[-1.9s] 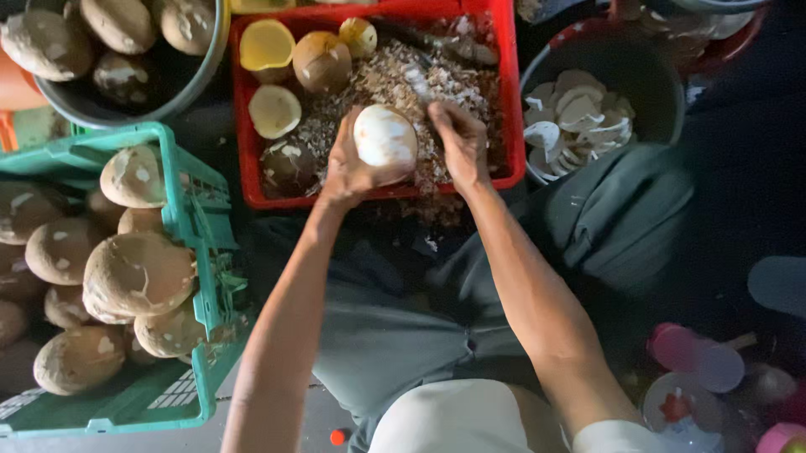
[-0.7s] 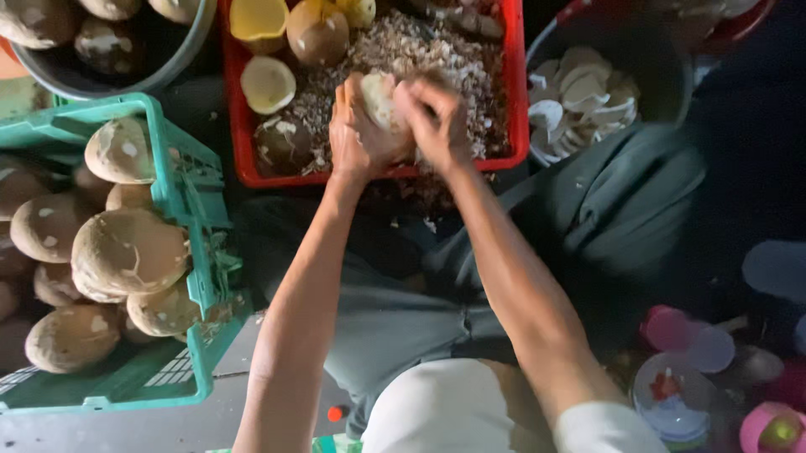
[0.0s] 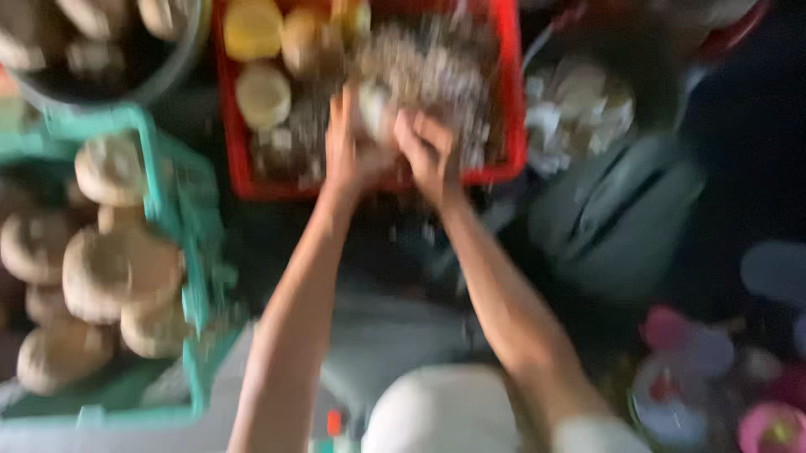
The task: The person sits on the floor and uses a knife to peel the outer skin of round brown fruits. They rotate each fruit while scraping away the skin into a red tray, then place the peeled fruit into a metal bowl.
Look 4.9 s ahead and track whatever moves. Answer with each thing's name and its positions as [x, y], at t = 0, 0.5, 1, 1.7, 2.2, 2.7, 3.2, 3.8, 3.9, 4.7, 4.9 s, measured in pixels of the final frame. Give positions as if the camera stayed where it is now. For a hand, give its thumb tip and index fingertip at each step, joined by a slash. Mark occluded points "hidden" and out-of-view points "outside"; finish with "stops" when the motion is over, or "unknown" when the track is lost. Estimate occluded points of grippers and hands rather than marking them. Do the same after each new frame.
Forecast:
peeled white coconut: [375, 116] [372, 120] [372, 120] [378, 127] [376, 130] [378, 134] [382, 138] [386, 126] stops
small dark-handled peeler: [426, 126] [420, 137] [411, 117] [397, 88] [417, 79] [419, 78] [363, 112] [411, 107] [419, 106] [404, 80] [398, 83]
left hand: [407, 124]/[366, 89] [400, 124]/[353, 94] [407, 136]/[338, 86] [408, 140]/[358, 99] [406, 166]/[336, 79] [399, 168]/[354, 88] [405, 158]/[369, 97] [409, 140]/[355, 85] [406, 134]/[354, 90] [408, 148]/[343, 91] [404, 167]/[358, 89]
right hand: [407, 114]/[402, 109] [406, 117]/[400, 110] [385, 102]/[390, 92] [405, 109]/[405, 100] [427, 104]/[420, 100] [431, 105]/[426, 97] [375, 106]/[375, 101] [394, 104]/[392, 95] [395, 106]/[396, 96] [415, 98]/[407, 99] [412, 104]/[403, 116]

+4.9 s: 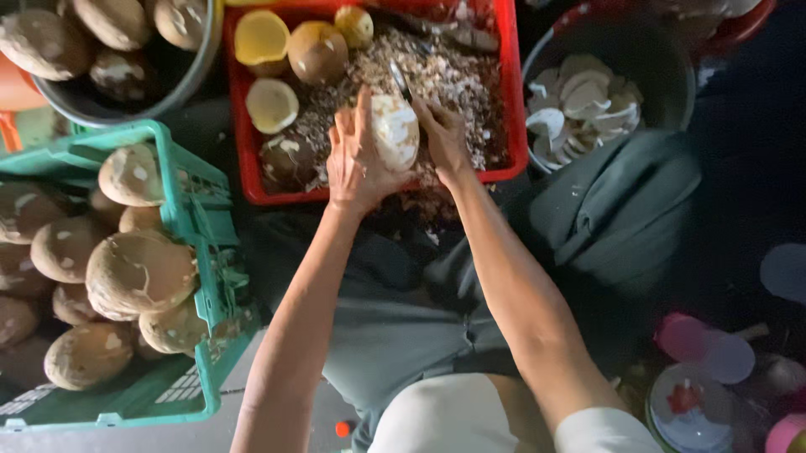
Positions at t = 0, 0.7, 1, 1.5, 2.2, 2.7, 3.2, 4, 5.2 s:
peeled white coconut: [392, 132] [387, 127] [390, 122] [388, 131] [390, 124] [384, 129] [378, 132] [381, 123] [375, 133]
small dark-handled peeler: [403, 86] [382, 95] [382, 94] [383, 94] hidden hidden [381, 87] hidden [425, 57]
left hand: [409, 167]/[363, 92] [420, 156]/[351, 101] [417, 144]/[351, 100] [418, 154]/[353, 109] [415, 146]/[351, 95] [414, 155]/[356, 103] [411, 142]/[359, 88] [401, 140]/[357, 97] [406, 150]/[351, 94]
right hand: [417, 106]/[408, 118] [394, 100]/[392, 107] [428, 105]/[424, 89] [396, 109]/[396, 94] [397, 102]/[395, 98] [419, 96]/[422, 113] [382, 102]/[384, 102] [408, 114]/[397, 126] [427, 88]/[420, 85]

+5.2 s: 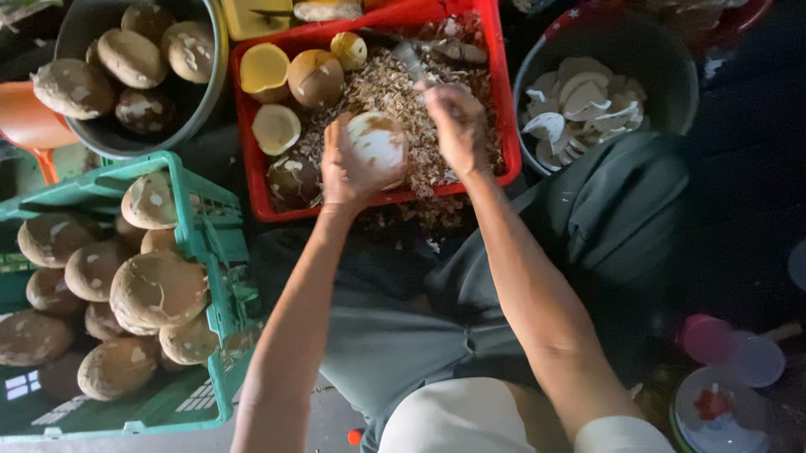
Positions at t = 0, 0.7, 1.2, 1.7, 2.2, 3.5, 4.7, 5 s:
peeled white coconut: [375, 147] [395, 142] [394, 145] [395, 157] [390, 142] [383, 149] [380, 152] [377, 154]
small dark-handled peeler: [418, 73] [400, 95] [394, 109] [392, 110] [390, 110] [365, 132] [416, 92] [423, 93]
left hand: [406, 162]/[351, 113] [411, 151]/[359, 113] [411, 149]/[360, 117] [423, 154]/[366, 113] [400, 153]/[362, 106] [396, 155]/[365, 106] [405, 173]/[360, 107] [403, 168]/[357, 116]
right hand: [422, 102]/[416, 99] [411, 108]/[410, 92] [395, 119]/[396, 112] [386, 117]/[389, 120] [411, 115]/[403, 120] [388, 129]/[392, 134] [428, 109]/[424, 102] [433, 110]/[430, 102]

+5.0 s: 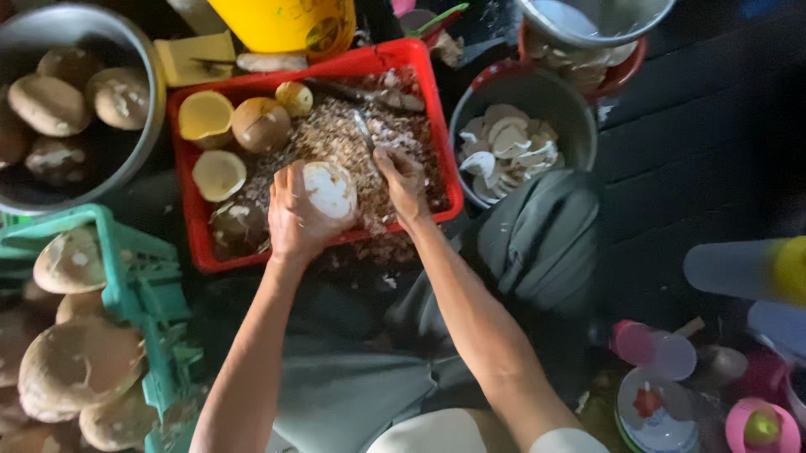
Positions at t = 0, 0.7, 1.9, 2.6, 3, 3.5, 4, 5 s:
peeled white coconut: [326, 195] [331, 186] [329, 192] [328, 186] [329, 192] [331, 191] [324, 192] [342, 195]
small dark-handled peeler: [368, 136] [322, 171] [362, 133] [345, 138] [336, 140] [365, 127] [320, 167] [374, 190]
left hand: [353, 207]/[304, 159] [362, 206]/[305, 161] [357, 212]/[301, 162] [358, 200]/[301, 165] [358, 214]/[311, 155] [352, 220]/[313, 153] [356, 208]/[309, 164] [369, 220]/[303, 166]
right hand: [378, 151]/[374, 144] [346, 175]/[347, 174] [382, 147]/[374, 142] [336, 173]/[333, 165] [364, 151]/[361, 152] [383, 145]/[380, 143] [327, 166]/[330, 168] [404, 105]/[404, 84]

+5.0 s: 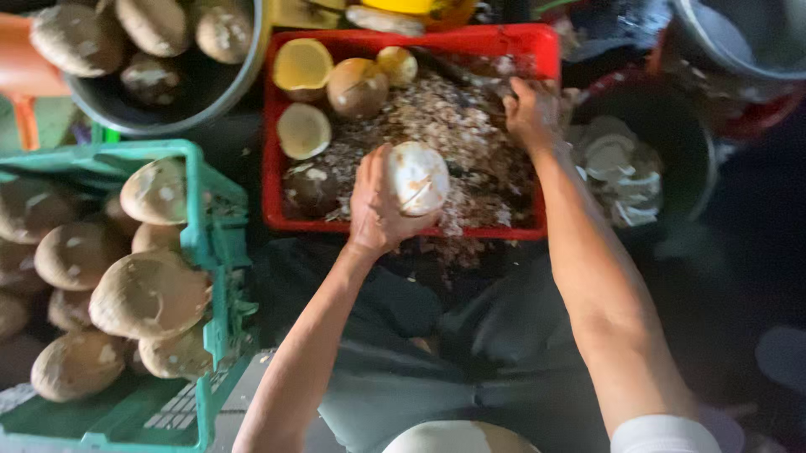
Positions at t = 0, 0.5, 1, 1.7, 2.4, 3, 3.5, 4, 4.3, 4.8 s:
peeled white coconut: [417, 179] [425, 172] [425, 159] [416, 170] [413, 185] [417, 165] stops
large broad-bladed knife: [476, 81] [482, 95] [478, 141] [431, 188] [448, 217] [434, 181] [424, 176] [439, 191] [441, 188] [471, 175]
left hand: [438, 212]/[386, 140] [437, 212]/[405, 133] [447, 198]/[389, 128] [410, 200]/[368, 129] [495, 138]/[479, 56] [433, 156]/[385, 141] [425, 151]/[394, 141] [431, 156]/[393, 138] [422, 175]/[390, 138] [398, 170]/[376, 137]
right hand: [501, 93]/[508, 71] [509, 111]/[523, 98] [509, 198]/[504, 184] [470, 238]/[479, 202] [463, 241]/[469, 210] [470, 243]/[476, 213] [455, 223]/[464, 198] [463, 232]/[473, 210] [472, 230]/[468, 219] [536, 233]/[523, 208]

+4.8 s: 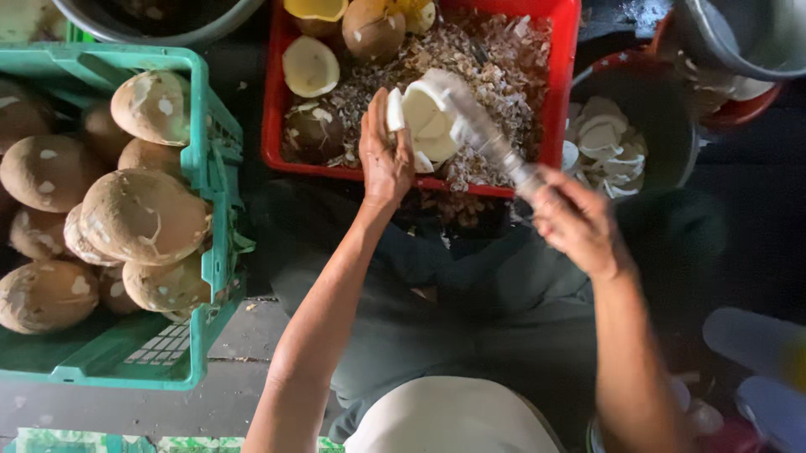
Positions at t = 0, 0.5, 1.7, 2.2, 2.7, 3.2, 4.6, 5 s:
peeled white coconut: [426, 122] [430, 122] [445, 154] [504, 153] [599, 142] [584, 117] [609, 155] [609, 155]
large broad-bladed knife: [481, 132] [478, 87] stops
left hand: [401, 126]/[382, 89] [400, 137]/[391, 92] [439, 156]/[434, 111] [488, 163]/[497, 96] [587, 129]/[615, 97] [601, 102]/[605, 72] [614, 124]/[610, 71] [349, 103]/[336, 91]
right hand: [537, 197]/[524, 174] [437, 141]/[448, 77] [464, 138]/[463, 111] [541, 150]/[547, 152] [626, 141]/[638, 142] [618, 145]/[630, 130] [642, 188]/[652, 174] [619, 99]/[606, 65]

